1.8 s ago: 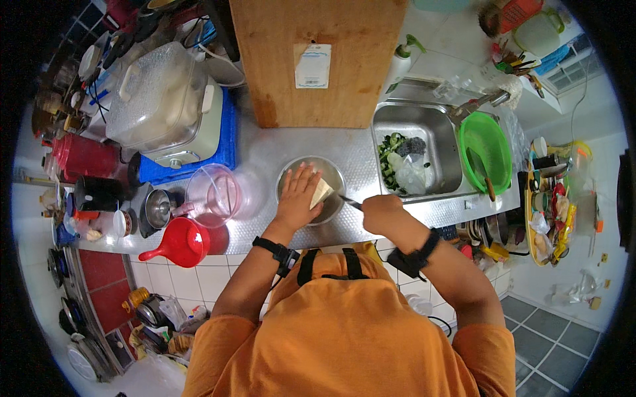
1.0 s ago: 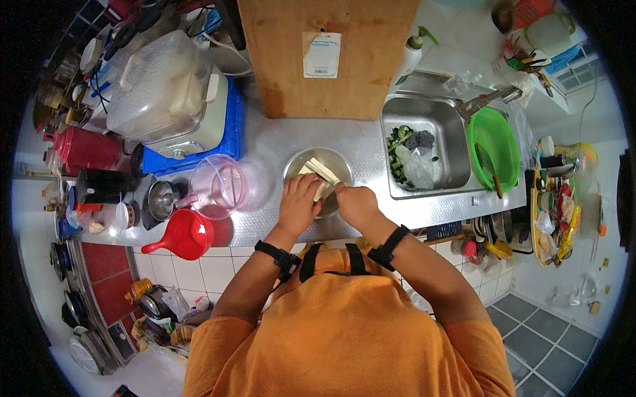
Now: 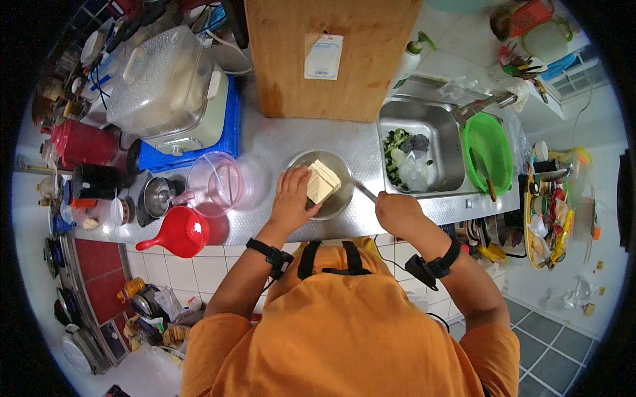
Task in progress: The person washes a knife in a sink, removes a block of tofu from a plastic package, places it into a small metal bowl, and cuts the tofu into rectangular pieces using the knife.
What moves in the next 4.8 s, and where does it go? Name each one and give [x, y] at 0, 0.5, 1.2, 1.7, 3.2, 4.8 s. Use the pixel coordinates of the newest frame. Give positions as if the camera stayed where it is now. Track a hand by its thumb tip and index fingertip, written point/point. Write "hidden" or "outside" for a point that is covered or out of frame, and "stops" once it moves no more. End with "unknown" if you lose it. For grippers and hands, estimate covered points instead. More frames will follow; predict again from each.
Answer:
kitchen knife: [370, 195] [332, 190] [355, 197] [371, 202] [349, 208] [346, 206]
block of tofu: [321, 182] [319, 180] [332, 182] [329, 183] [342, 189] [341, 187]
left hand: [318, 204]/[313, 173] [318, 206]/[319, 189] [325, 196]/[341, 176] [321, 203]/[323, 177] [338, 221]/[324, 182] [332, 196]/[331, 200]
right hand: [381, 212]/[384, 206] [346, 205]/[347, 200] [350, 215]/[351, 214] [387, 213]/[390, 213] [360, 225]/[361, 221] [355, 222]/[357, 218]

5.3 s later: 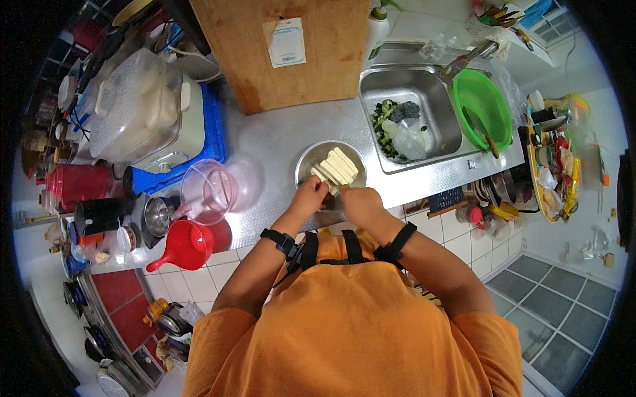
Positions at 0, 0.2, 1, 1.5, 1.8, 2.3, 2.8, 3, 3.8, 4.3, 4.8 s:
kitchen knife: [336, 187] [341, 191] [338, 197] [345, 203] [358, 204] [381, 211] [379, 191] [363, 181] [360, 163] [360, 160] [361, 158]
block of tofu: [335, 170] [337, 171] [339, 171] [341, 171] [341, 171] [349, 172] [336, 173] [337, 173] [346, 173] [344, 175] [338, 175]
left hand: [328, 183]/[326, 188] [328, 183]/[326, 188] [334, 197]/[324, 182] [335, 197]/[321, 180] [337, 197]/[322, 177] [356, 190]/[350, 151] [342, 172]/[329, 146] [342, 171]/[330, 146] [349, 182]/[344, 151] [336, 189]/[349, 161] [337, 196]/[329, 161]
right hand: [351, 205]/[350, 199] [353, 209]/[353, 202] [351, 209]/[352, 205] [360, 225]/[363, 219] [373, 219]/[380, 214] [390, 224]/[392, 231] [379, 208]/[378, 216] [366, 190]/[362, 197] [365, 176]/[362, 183] [365, 174]/[359, 179] [366, 173]/[366, 176]

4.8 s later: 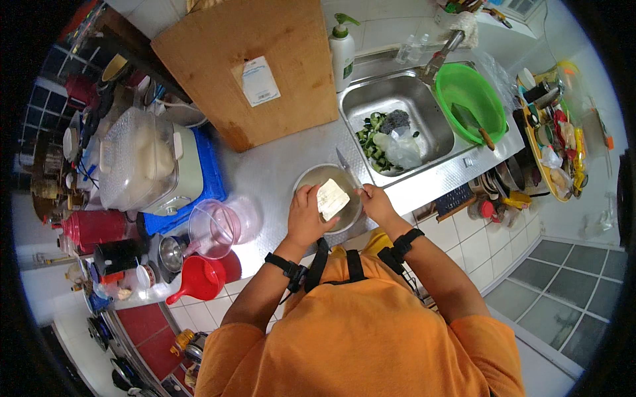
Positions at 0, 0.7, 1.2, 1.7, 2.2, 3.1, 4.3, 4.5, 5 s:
kitchen knife: [353, 177] [349, 201] [351, 213] [357, 212] [342, 201] [342, 208] [369, 216] [347, 205] [339, 212]
right hand: [360, 191]/[361, 194] [361, 216]/[363, 212] [362, 228]/[364, 226] [373, 222]/[375, 220] [355, 217]/[360, 213] [352, 225]/[355, 222] [387, 233]/[391, 231] [362, 223]/[363, 216] [348, 225]/[350, 220]

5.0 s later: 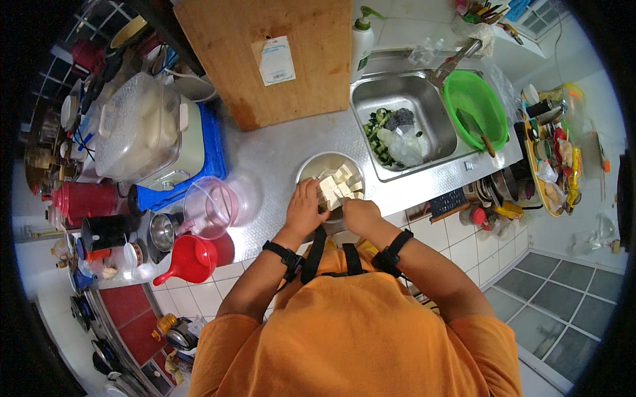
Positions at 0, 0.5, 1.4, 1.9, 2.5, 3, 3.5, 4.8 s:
kitchen knife: [341, 201] [338, 204] [347, 209] [349, 200] [332, 202] [331, 204] hidden [354, 192]
right hand: [349, 215]/[351, 210] [349, 220]/[351, 216] [361, 226]/[364, 224] [359, 220]/[363, 215] [344, 223]/[347, 217] [340, 220]/[340, 216] [347, 224]/[349, 221] [371, 204]/[367, 200]

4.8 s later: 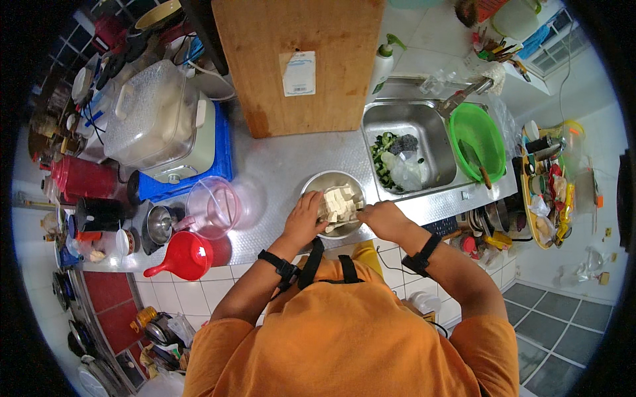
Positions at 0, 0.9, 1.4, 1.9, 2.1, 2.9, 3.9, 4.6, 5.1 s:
kitchen knife: [356, 210] [338, 227] [348, 218] [350, 217] [351, 217] [353, 222] [357, 235] [384, 217] [355, 222]
block of tofu: [339, 204] [336, 206] [342, 204] [341, 205] [342, 205] [340, 203] [342, 205] [327, 196] [321, 195]
small metal bowl: [333, 204] [333, 205] [339, 204] [337, 206] [336, 206] [333, 204] [336, 204] [315, 200] [315, 200]
left hand: [325, 223]/[320, 193] [310, 213]/[304, 207] [320, 217]/[315, 212] [318, 221]/[315, 214] [318, 223]/[314, 215] [313, 222]/[311, 214] [312, 221]/[310, 212] [360, 224]/[364, 206] [333, 213]/[335, 204]
right hand: [371, 223]/[368, 219] [349, 249]/[349, 238] [361, 235]/[363, 231] [361, 232]/[362, 228] [361, 231]/[362, 227] [358, 242]/[361, 233] [369, 247]/[373, 249] [384, 234]/[380, 236] [359, 236]/[356, 239]

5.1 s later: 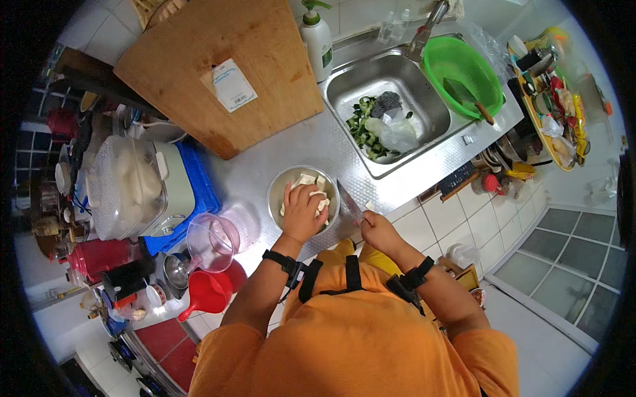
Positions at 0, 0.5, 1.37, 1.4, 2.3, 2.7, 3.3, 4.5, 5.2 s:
kitchen knife: [354, 208] [344, 211] [347, 174] [346, 173] [341, 204] [316, 204] [315, 206] [321, 216] [319, 205]
block of tofu: [307, 194] [308, 196] [301, 201] [300, 201] [311, 209] [306, 206] [306, 201] [304, 192] [296, 197]
left hand: [326, 208]/[324, 198] [321, 210]/[303, 185] [329, 218]/[328, 202] [328, 221]/[326, 204] [307, 205]/[300, 193] [287, 197]/[277, 190] [314, 225]/[288, 195] [325, 207]/[295, 188] [277, 213]/[262, 193]
right hand: [362, 222]/[360, 225] [350, 222]/[354, 222] [365, 186]/[362, 178] [364, 187]/[361, 178] [359, 209]/[348, 198] [339, 228]/[320, 202] [339, 221]/[318, 200] [337, 230]/[328, 207] [348, 226]/[330, 203]

